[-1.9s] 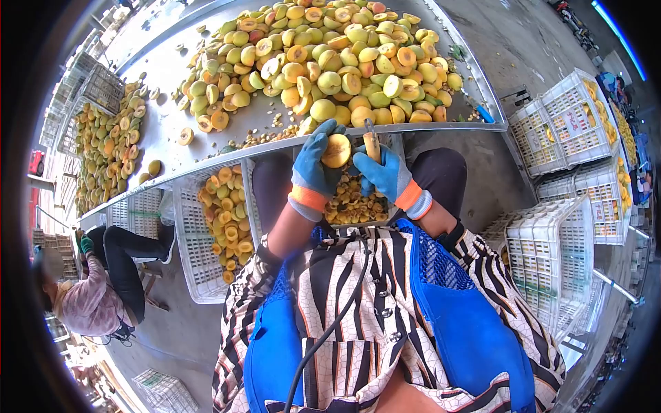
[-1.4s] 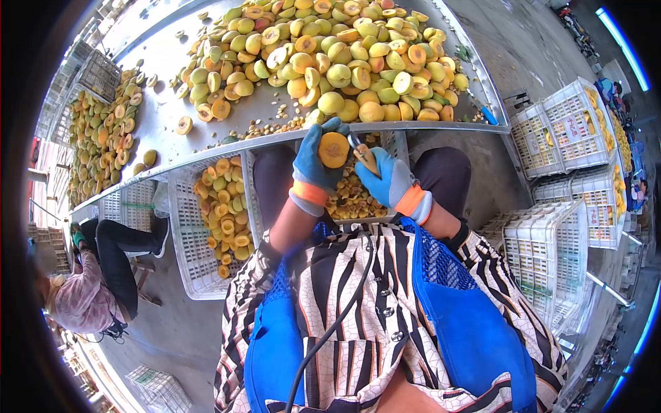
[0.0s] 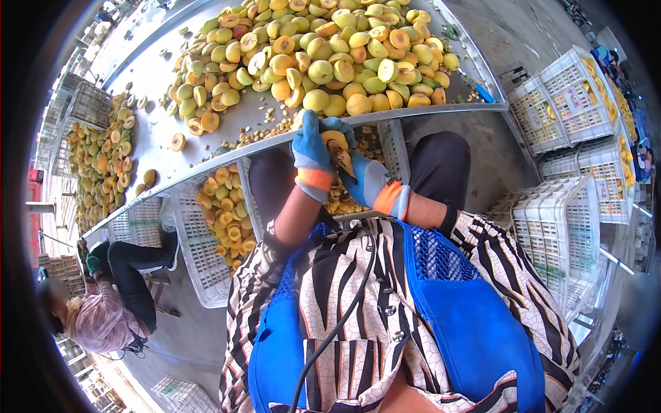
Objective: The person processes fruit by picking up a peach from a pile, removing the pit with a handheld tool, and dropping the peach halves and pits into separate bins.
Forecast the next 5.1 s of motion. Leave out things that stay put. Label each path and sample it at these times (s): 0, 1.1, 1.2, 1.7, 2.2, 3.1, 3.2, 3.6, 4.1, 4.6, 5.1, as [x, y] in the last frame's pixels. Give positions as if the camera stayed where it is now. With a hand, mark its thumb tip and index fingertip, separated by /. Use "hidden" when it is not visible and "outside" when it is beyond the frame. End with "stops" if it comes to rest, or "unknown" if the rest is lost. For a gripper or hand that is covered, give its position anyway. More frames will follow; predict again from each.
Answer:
wooden-handled pitting tool: [344, 160] [340, 167] [338, 170] [369, 165] [363, 161] [356, 153] [360, 156] [376, 157] [366, 151] [348, 156] [362, 160]
yellow peach half: [334, 142] [331, 147] [331, 149] [267, 167] hidden hidden hidden hidden hidden hidden hidden
yellow peach half: hidden hidden hidden hidden hidden hidden hidden hidden [270, 103] [331, 147] [347, 153]
left hand: [309, 112]/[335, 124] [313, 117]/[335, 134] [313, 116]/[333, 137] [252, 142]/[274, 148] [277, 76]/[264, 65] [282, 94]/[266, 90] [284, 95]/[271, 88] [272, 95]/[254, 88] [247, 88]/[271, 82] [305, 122]/[335, 124] [321, 116]/[356, 135]
right hand: [345, 174]/[349, 162] [337, 186]/[340, 183] [334, 193]/[335, 194] [369, 180]/[373, 178] [358, 175]/[365, 180] [350, 168]/[353, 166] [354, 172]/[357, 169] [369, 171]/[376, 173] [359, 166]/[364, 165] [350, 169]/[358, 157] [371, 171]/[374, 161]

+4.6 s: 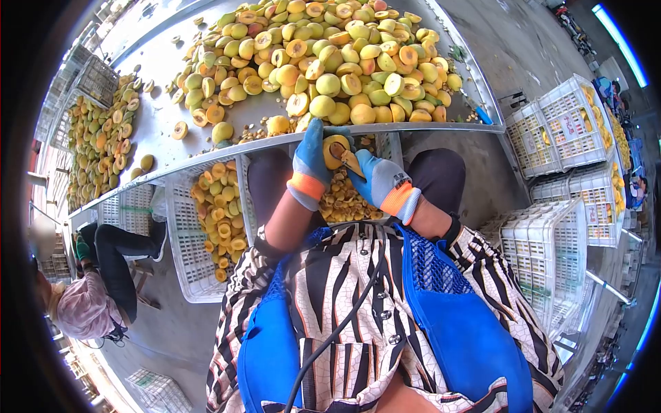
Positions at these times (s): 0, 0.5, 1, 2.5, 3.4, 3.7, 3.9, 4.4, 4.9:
wooden-handled pitting tool: [350, 161] [363, 167] [358, 173] [374, 164] [358, 151] [345, 153] [349, 159] [316, 109] [306, 137]
yellow peach half: [335, 151] [351, 158] [350, 156] hidden hidden hidden hidden hidden hidden
orange-yellow peach half: [278, 126] [278, 126] [278, 126] [278, 126] [277, 120] [321, 144] [331, 149] [256, 123] [291, 131]
left hand: [313, 124]/[341, 130] [330, 119]/[361, 142] [330, 124]/[358, 138] [223, 148]/[230, 155] [258, 108]/[280, 99] [303, 119]/[328, 118] [310, 122]/[337, 124] [236, 114]/[256, 105] [260, 113]/[291, 111]
right hand: [351, 174]/[360, 163] [371, 179]/[375, 168] [349, 189]/[352, 191] [375, 175]/[381, 170] [353, 159]/[360, 155] [346, 165]/[355, 156] [349, 169]/[357, 161] [317, 120]/[325, 112] [313, 151]/[319, 139]

